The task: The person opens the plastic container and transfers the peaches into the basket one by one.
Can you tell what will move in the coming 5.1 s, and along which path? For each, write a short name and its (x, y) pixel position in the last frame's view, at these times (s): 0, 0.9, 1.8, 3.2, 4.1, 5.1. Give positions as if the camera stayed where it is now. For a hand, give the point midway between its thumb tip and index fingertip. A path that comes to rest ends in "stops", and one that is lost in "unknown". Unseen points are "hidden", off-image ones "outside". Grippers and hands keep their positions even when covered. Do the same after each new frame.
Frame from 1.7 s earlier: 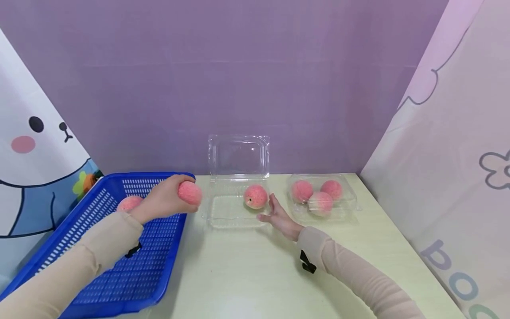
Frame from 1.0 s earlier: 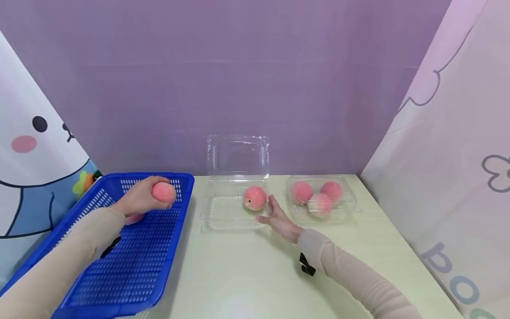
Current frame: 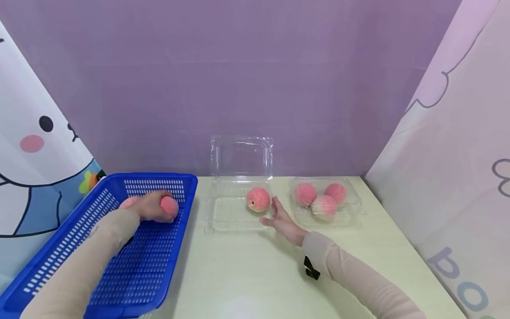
left hand: (171, 208) (173, 208) (174, 194) (254, 196) (261, 196) (263, 202)

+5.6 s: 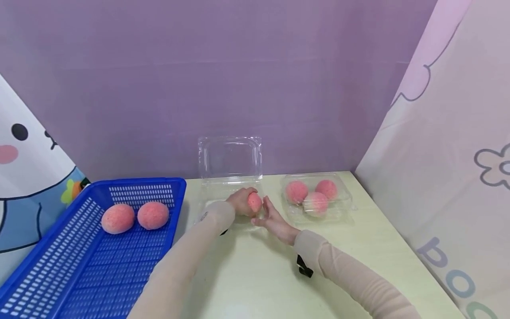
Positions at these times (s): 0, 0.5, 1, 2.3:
pink peach: (252, 203) (250, 200) (247, 195) (238, 194)
left hand: (255, 204) (253, 201) (250, 196) (242, 197)

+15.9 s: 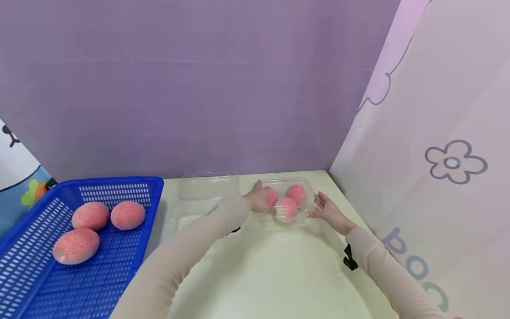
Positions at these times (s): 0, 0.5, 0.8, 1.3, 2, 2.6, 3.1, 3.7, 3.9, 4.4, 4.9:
left hand: (272, 204) (274, 206) (275, 205) (275, 209) (276, 211) (276, 212) (275, 210) (277, 210) (275, 210) (274, 207) (285, 207)

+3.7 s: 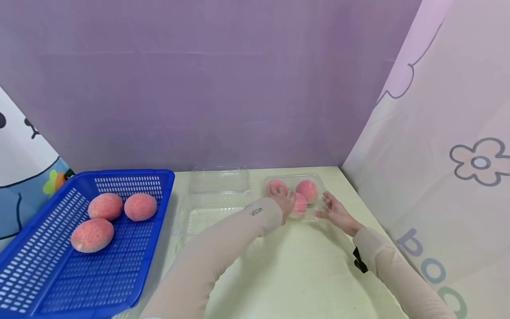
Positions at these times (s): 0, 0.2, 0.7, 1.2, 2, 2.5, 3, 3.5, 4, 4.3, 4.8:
left hand: (288, 206) (286, 206) (285, 202) (296, 203) (318, 202) (321, 202) (321, 203) (313, 195) (297, 191) (277, 182) (273, 169)

